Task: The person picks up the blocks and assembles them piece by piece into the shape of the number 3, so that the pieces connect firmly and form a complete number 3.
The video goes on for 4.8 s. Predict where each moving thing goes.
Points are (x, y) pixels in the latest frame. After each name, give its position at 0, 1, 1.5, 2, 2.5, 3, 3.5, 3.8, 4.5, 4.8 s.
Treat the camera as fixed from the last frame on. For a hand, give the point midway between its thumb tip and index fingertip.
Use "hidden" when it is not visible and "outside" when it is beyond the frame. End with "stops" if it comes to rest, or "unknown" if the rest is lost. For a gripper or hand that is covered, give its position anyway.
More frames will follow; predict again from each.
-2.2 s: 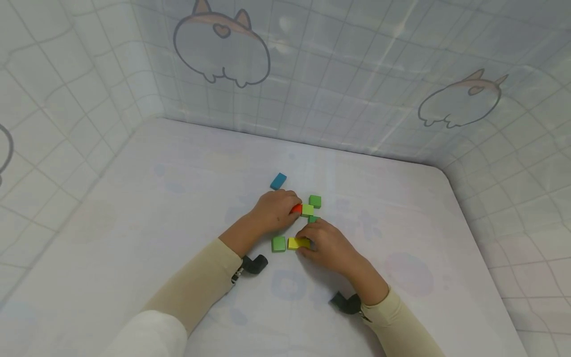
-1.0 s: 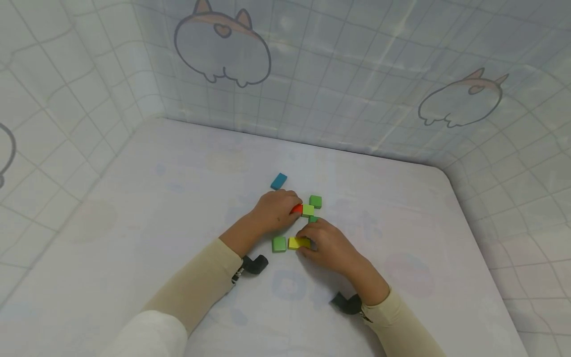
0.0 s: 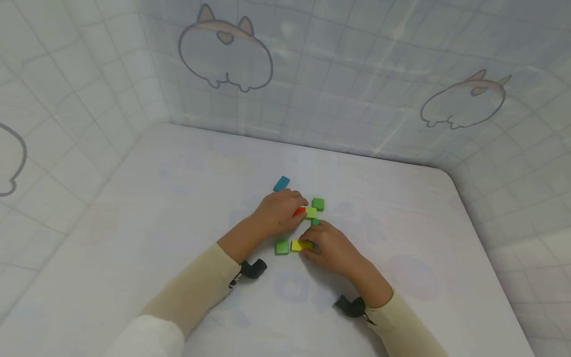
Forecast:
left hand: (298, 212) (277, 250) (274, 253) (274, 251) (275, 250) (277, 251) (277, 249) stops

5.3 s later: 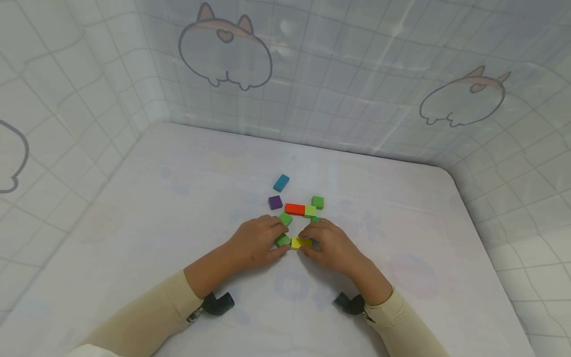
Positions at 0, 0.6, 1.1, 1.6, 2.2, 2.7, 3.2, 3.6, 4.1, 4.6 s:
green square block: (285, 218) (285, 218) (285, 218) (284, 220) (283, 220) (283, 215) (302, 195) (314, 190) (324, 187) (324, 187)
left hand: (280, 243) (277, 237) (277, 242) (277, 243) (267, 222) (274, 241) (275, 247) (275, 246) unknown
right hand: (292, 247) (295, 223) (281, 220) (276, 223) (272, 222) (272, 219) (293, 200) (305, 193) (315, 189) (317, 188)

